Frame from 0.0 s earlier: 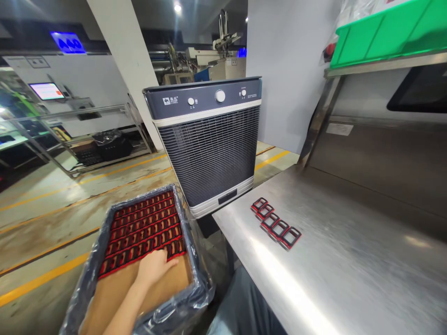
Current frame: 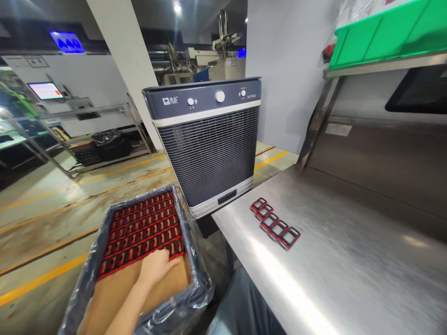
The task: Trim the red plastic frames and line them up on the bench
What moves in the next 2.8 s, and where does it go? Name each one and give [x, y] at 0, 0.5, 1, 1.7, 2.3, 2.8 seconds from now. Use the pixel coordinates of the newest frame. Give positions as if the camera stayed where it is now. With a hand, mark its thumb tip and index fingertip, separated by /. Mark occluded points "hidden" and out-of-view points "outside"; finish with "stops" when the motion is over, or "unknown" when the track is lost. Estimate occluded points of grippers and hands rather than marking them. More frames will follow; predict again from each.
first bunch of red plastic frames: [165, 250] [175, 241] [175, 241] hidden hidden hidden
left hand: [177, 258]/[168, 268] [183, 247]/[177, 260] [238, 231]/[232, 226] [264, 213]/[256, 214] [273, 208]/[266, 196] [281, 221]/[271, 201]

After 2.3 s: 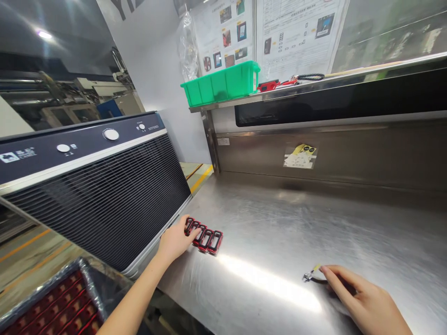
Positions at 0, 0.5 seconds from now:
left hand: [197, 228]/[191, 218] [206, 236]/[197, 220]

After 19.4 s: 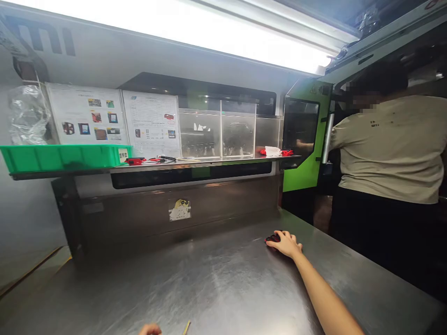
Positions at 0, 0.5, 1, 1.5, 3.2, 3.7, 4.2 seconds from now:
pile of red and black plastic parts: [275, 239] [240, 282] [234, 300] [227, 322] [224, 303] stops
right hand: [268, 243]/[273, 234] [233, 292]/[236, 270] unknown

